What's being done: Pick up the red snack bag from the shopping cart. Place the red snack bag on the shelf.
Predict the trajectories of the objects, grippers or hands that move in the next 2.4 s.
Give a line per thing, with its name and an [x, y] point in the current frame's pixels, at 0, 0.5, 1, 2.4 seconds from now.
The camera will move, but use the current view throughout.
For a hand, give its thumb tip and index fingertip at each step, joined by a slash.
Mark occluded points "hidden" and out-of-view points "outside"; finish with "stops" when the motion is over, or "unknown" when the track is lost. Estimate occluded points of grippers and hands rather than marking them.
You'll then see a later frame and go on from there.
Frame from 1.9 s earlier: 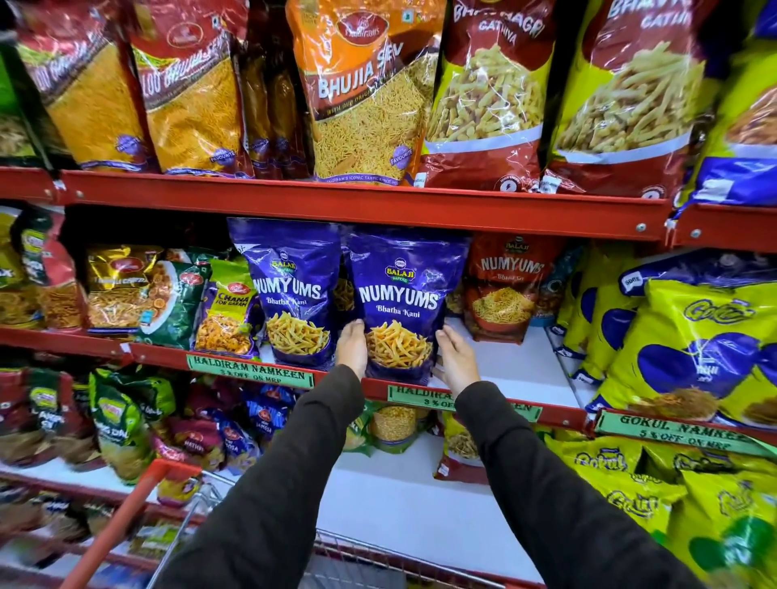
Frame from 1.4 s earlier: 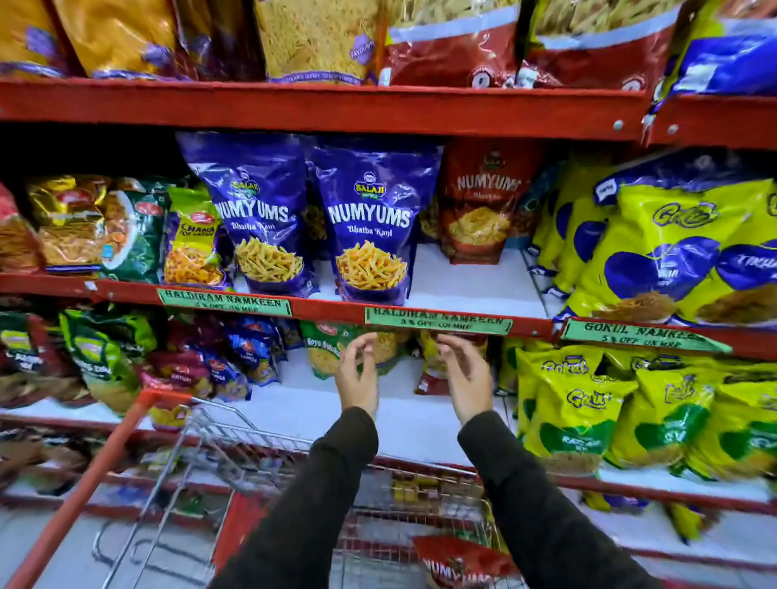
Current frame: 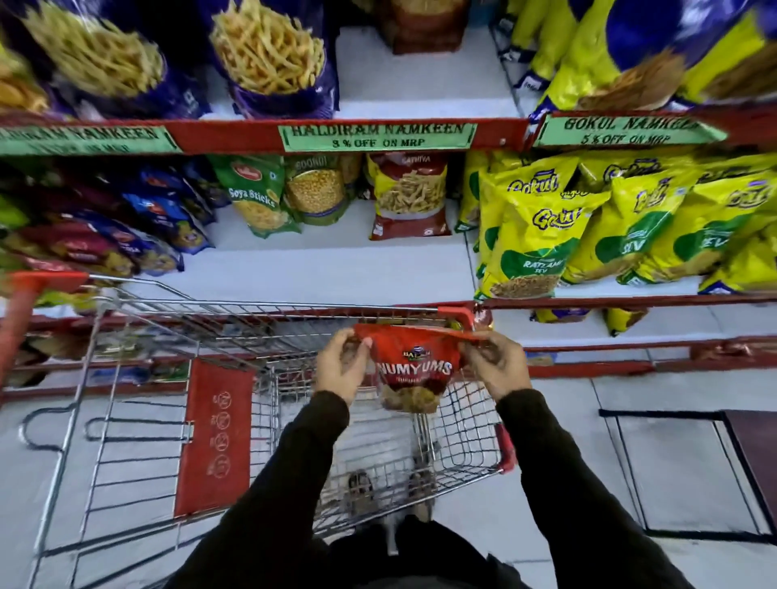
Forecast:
red Numyums snack bag: [414, 368] [433, 230] outside outside
left hand: [365, 346]/[362, 339] [358, 171]/[352, 167] outside [383, 16]/[391, 25]
right hand: [463, 349]/[463, 342] [504, 183]/[513, 167] outside [496, 41]/[489, 33]

